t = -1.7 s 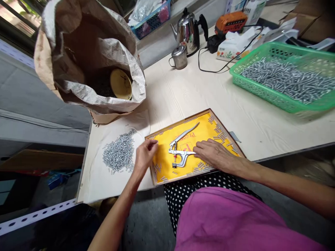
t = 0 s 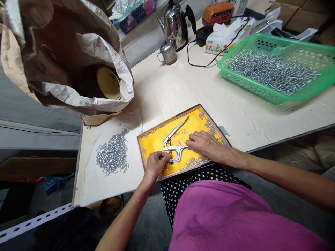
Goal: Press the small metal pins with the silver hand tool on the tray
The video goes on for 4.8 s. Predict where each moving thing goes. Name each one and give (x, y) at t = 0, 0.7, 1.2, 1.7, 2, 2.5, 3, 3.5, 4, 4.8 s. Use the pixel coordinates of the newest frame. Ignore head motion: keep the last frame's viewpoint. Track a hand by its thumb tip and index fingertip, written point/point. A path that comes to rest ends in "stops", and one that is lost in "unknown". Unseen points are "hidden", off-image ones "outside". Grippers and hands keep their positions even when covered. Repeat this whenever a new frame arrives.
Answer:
silver hand press pliers: (177, 149) (177, 149) (177, 149) (183, 147) (186, 147) (175, 140) (177, 151) stops
left hand: (172, 154)/(170, 160) (172, 156)/(170, 163) (172, 155)/(169, 155) (186, 147)/(181, 135) (187, 150)/(183, 147) (188, 153)/(189, 150) (167, 145)/(168, 143) (124, 143)/(127, 145) (155, 152)/(157, 154) (156, 159)/(158, 161)
right hand: (191, 145)/(192, 149) (187, 150)/(177, 129) (185, 147)/(185, 135) (190, 146)/(188, 135) (193, 144)/(190, 147) (186, 136)/(186, 133) (184, 127)/(184, 129) (184, 127)/(183, 130) (182, 143)/(186, 142) (185, 149)/(186, 150)

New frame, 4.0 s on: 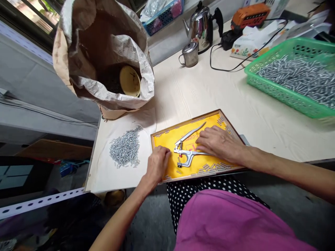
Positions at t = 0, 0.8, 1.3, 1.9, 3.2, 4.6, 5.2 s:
silver hand press pliers: (188, 153) (188, 153) (189, 153) (188, 153) (189, 154) (196, 151) (189, 142)
small metal pin: (171, 152) (174, 157) (177, 160) (181, 158) (182, 161) hidden hidden
left hand: (167, 152)/(168, 154) (167, 159)/(169, 161) (176, 161)/(177, 162) (184, 157)/(179, 161) (188, 159)/(178, 166) (198, 153)/(195, 140) (201, 157)/(201, 154)
right hand: (196, 147)/(200, 146) (199, 154)/(199, 154) (199, 152)/(199, 154) (200, 153)/(198, 155) (200, 154)/(198, 153) (204, 150)/(205, 142) (201, 141)/(203, 137)

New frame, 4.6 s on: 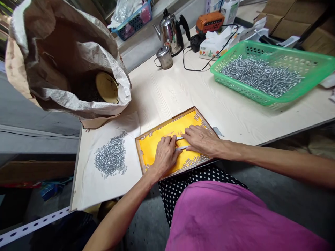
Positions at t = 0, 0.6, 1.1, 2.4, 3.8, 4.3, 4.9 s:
silver hand press pliers: (179, 148) (172, 140) (174, 153) (174, 154) (174, 153) (173, 153) (180, 148)
small metal pin: hidden hidden hidden (126, 134) (167, 162) hidden hidden
left hand: (181, 150)/(177, 138) (183, 153)/(184, 151) (167, 151)/(166, 154) (123, 136)/(126, 136) (169, 160)/(166, 166) (171, 159)/(167, 153) (181, 152)/(177, 147)
right hand: (186, 146)/(186, 139) (183, 138)/(184, 134) (183, 148)/(187, 143) (181, 151)/(183, 152) (182, 156)/(172, 136) (179, 152)/(176, 140) (184, 148)/(185, 144)

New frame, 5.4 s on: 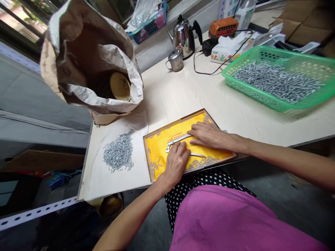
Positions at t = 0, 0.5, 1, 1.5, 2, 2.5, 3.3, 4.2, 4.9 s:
silver hand press pliers: (178, 141) (181, 152) (181, 153) (181, 153) (182, 151) (182, 145) (183, 150) stops
small metal pin: hidden hidden hidden (135, 134) (173, 153) (170, 155) (177, 157) stops
left hand: (188, 154)/(189, 152) (155, 141)/(158, 139) (131, 134)/(131, 135) (135, 134)/(136, 135) (173, 157)/(175, 154) (169, 154)/(169, 153) (179, 156)/(176, 160) (183, 154)/(174, 163) (184, 155)/(176, 164)
right hand: (190, 141)/(192, 137) (188, 143)/(190, 142) (191, 152)/(192, 153) (191, 151)/(193, 153) (193, 149)/(192, 152) (195, 144)/(194, 148) (196, 148)/(194, 151) (196, 149)/(193, 151) (192, 151)/(183, 130)

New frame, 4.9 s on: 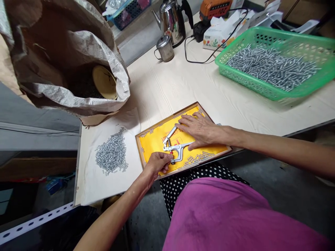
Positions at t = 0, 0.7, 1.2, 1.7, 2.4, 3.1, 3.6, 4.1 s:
silver hand press pliers: (177, 148) (178, 148) (185, 141) (178, 148) (176, 151) (175, 148) (174, 145) (176, 145)
left hand: (179, 153)/(171, 163) (177, 152)/(172, 151) (187, 147)/(180, 138) (174, 145)/(174, 142) (169, 168)/(168, 167) (120, 141)/(121, 141) unknown
right hand: (187, 148)/(176, 127) (186, 145)/(182, 135) (187, 143)/(186, 137) (188, 144)/(182, 137) (187, 146)/(187, 148) (184, 143)/(187, 144) (183, 142)/(186, 141) (185, 140)/(187, 141)

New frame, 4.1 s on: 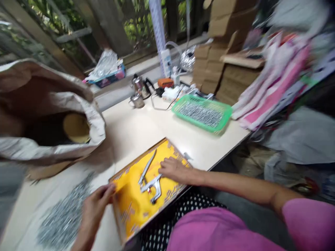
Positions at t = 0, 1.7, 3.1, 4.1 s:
small metal pin: (115, 187) hidden (149, 198) hidden
left hand: (118, 187)/(115, 193) (161, 207)/(165, 204) (152, 197)/(148, 209) (159, 185)/(158, 178)

